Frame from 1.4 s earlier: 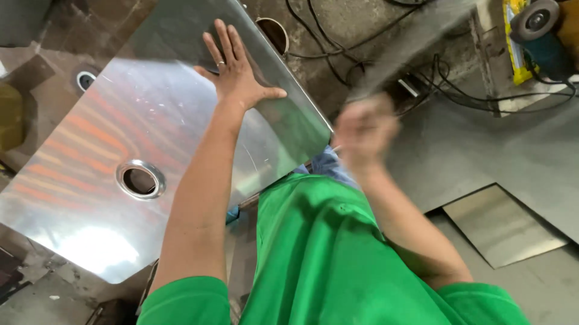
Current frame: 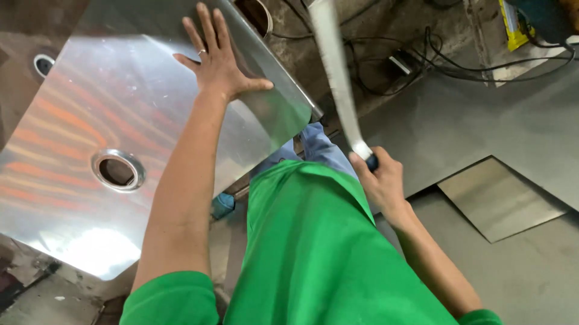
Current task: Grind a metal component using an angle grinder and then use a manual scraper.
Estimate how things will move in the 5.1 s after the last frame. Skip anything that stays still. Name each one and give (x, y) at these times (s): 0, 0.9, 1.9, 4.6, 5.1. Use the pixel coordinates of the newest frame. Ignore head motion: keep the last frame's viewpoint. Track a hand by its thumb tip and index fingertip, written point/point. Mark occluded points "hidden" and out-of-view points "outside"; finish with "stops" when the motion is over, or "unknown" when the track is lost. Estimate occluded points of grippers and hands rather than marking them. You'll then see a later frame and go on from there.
long flat metal bar with blue grip: (340, 83) (347, 73) (437, 72) (285, 45) (300, 88)
right hand: (355, 155)/(365, 161) (352, 148)/(363, 157) (360, 129)/(362, 141) (290, 106)/(310, 109) (332, 135)/(340, 131)

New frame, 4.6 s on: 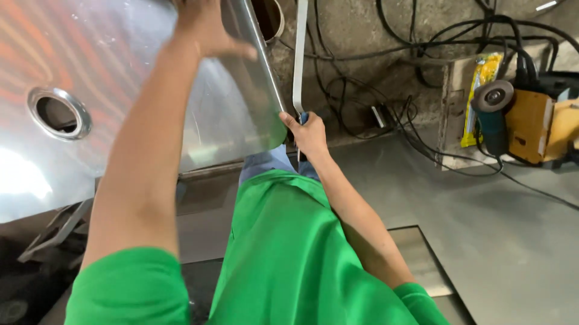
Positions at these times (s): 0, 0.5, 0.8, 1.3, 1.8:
long flat metal bar with blue grip: (299, 63) (296, 107) (349, 101) (377, 83) (393, 33)
large stainless steel sheet with round hole: (122, 77) (129, 84) (132, 84) (129, 88) (118, 89)
right hand: (281, 120)/(297, 131) (307, 163)/(315, 162) (328, 143)/(328, 148) (316, 120)/(319, 129) (328, 74)/(324, 88)

